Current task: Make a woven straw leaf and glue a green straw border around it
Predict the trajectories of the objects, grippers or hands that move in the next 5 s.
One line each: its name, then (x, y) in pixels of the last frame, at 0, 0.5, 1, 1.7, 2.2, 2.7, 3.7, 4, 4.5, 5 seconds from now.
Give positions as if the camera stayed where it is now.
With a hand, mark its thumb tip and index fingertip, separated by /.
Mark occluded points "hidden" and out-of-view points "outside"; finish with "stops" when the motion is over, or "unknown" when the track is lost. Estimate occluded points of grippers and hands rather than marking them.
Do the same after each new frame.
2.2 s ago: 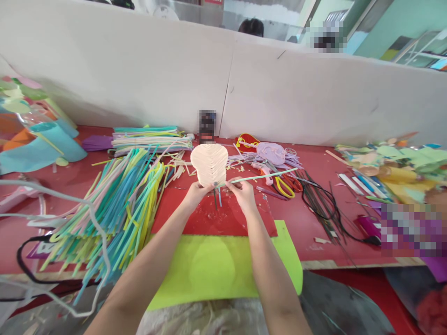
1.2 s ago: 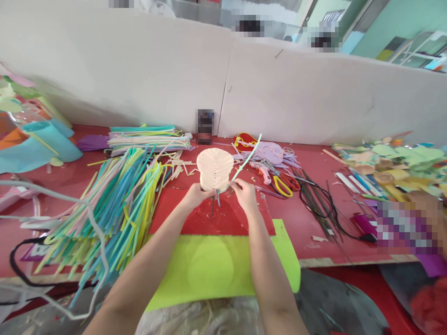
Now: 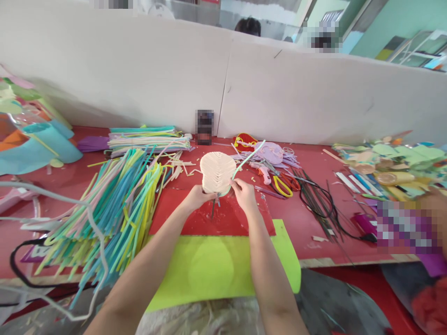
cream woven straw leaf: (217, 172) (219, 175) (219, 177) (222, 176) (226, 173) (229, 169) (189, 148) (190, 148) (198, 152) (217, 165)
pale green straw: (243, 164) (243, 168) (247, 168) (251, 165) (257, 166) (272, 167) (263, 157) (244, 177) (253, 171) (259, 178)
light blue straw: (219, 201) (219, 201) (219, 201) (219, 201) (219, 201) (219, 201) (216, 183) (221, 169) hidden hidden
left hand: (220, 196)/(218, 198) (220, 199)/(219, 200) (219, 203)/(220, 196) (220, 201)/(218, 202) (222, 201)/(222, 194) (219, 190)/(215, 188) (197, 174)/(195, 172) (197, 175)/(196, 172) (204, 177)/(203, 175) (214, 183)/(214, 181)
right hand: (230, 181)/(231, 191) (231, 180)/(233, 194) (230, 182)/(232, 195) (230, 180)/(234, 195) (234, 177)/(236, 192) (235, 177)/(234, 191) (217, 191)/(218, 187) (226, 185)/(220, 181) (214, 181)/(214, 176) (223, 180)/(222, 183)

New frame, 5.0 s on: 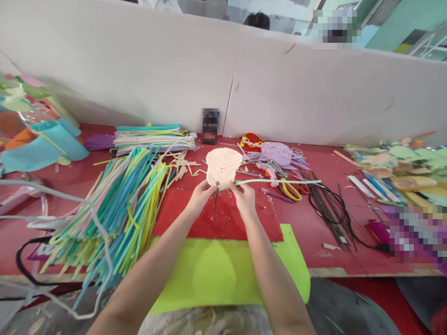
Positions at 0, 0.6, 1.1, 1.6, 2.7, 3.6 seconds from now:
cream woven straw leaf: (223, 166) (218, 176) (213, 199) (215, 196) stops
pale green straw: (267, 181) (257, 182) (248, 192) (249, 192) (262, 219) (262, 219)
yellow-handled scissors: (288, 188) (288, 188) (288, 188) (288, 188) hidden (265, 151)
red-handled scissors: (300, 186) (300, 186) (300, 186) (300, 186) hidden (275, 135)
left hand: (219, 185)/(219, 182) (218, 192)/(213, 189) (200, 205)/(201, 208) (216, 210)/(209, 188) (216, 206)/(216, 193) (217, 206)/(216, 191)
right hand: (229, 182)/(228, 185) (235, 188)/(237, 189) (234, 204)/(241, 194) (232, 207)/(231, 202) unknown

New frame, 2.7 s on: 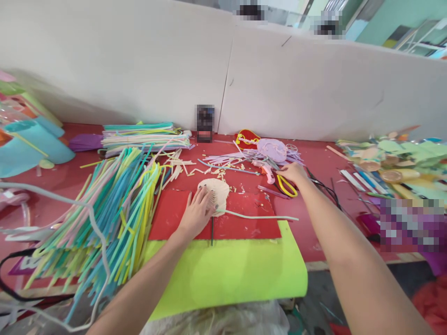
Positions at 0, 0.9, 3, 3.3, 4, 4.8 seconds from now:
cream woven straw leaf: (214, 195) (214, 195) (214, 195) (214, 195) (219, 190) (218, 180)
pink hot glue gun: (267, 171) (267, 171) (316, 157) (297, 170) (243, 206) (246, 189)
red mat: (217, 221) (217, 221) (217, 221) (217, 221) (219, 216) (221, 206)
left hand: (213, 206)/(213, 192) (215, 207)/(213, 191) (214, 206)/(211, 191) (220, 215)/(213, 191) (216, 230)/(217, 201) (217, 222)/(217, 196)

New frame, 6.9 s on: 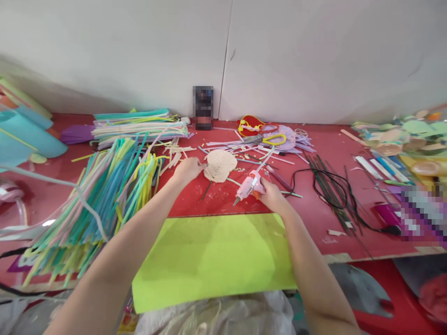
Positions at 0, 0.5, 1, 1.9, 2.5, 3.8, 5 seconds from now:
cream woven straw leaf: (220, 165) (222, 163) (219, 164) (216, 166) (211, 161) stops
pink hot glue gun: (250, 185) (251, 190) (252, 186) (239, 179) (245, 176) (244, 176) (251, 174)
left hand: (208, 167)/(202, 173) (214, 168)/(210, 166) (211, 164)/(216, 165) (216, 169)/(217, 166) (208, 164)/(209, 161) stops
right hand: (252, 192)/(252, 186) (257, 195)/(251, 183) (250, 191)/(248, 181) (239, 192)/(242, 183) (238, 187)/(248, 183) (241, 187)/(247, 179) (248, 186)/(254, 181)

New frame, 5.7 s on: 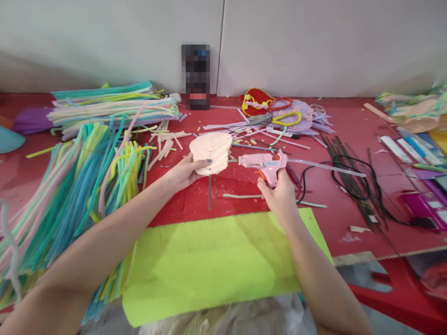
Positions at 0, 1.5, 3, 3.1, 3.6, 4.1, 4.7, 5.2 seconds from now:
cream woven straw leaf: (211, 153) (215, 156) (197, 173) stops
pale green straw: (262, 196) (262, 196) (256, 198) (255, 196) (250, 197) (250, 197) (248, 192) (249, 190)
pink hot glue gun: (266, 165) (269, 163) (281, 168) stops
left hand: (210, 163)/(210, 150) (214, 169)/(216, 158) (198, 185)/(196, 175) (193, 186)/(188, 182) (202, 203)/(202, 197) (201, 200)/(204, 197) stops
right hand: (260, 179)/(265, 172) (262, 179)/(268, 171) (252, 198)/(253, 199) (244, 197)/(244, 198) (231, 196)/(230, 197) (230, 197)/(228, 197) (230, 191)/(226, 192) (239, 193)/(232, 190)

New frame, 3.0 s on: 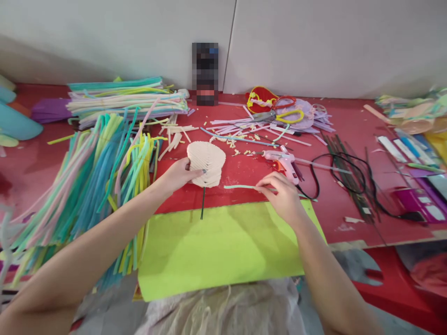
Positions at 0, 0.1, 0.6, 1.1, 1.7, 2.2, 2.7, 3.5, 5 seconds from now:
pale green straw: (260, 188) (258, 186) (252, 186) (252, 186) (250, 181) (251, 180) (252, 177) (248, 170) (252, 178)
left hand: (208, 173)/(204, 165) (202, 175)/(198, 171) (211, 190)/(211, 185) (209, 188)/(212, 186) stops
right hand: (257, 186)/(258, 187) (250, 184)/(250, 186) (237, 185)/(235, 185) (236, 185)/(234, 186) (236, 180)/(232, 182) (245, 182)/(238, 180) (254, 180)/(248, 176) (237, 162)/(232, 163) (300, 168)/(303, 168)

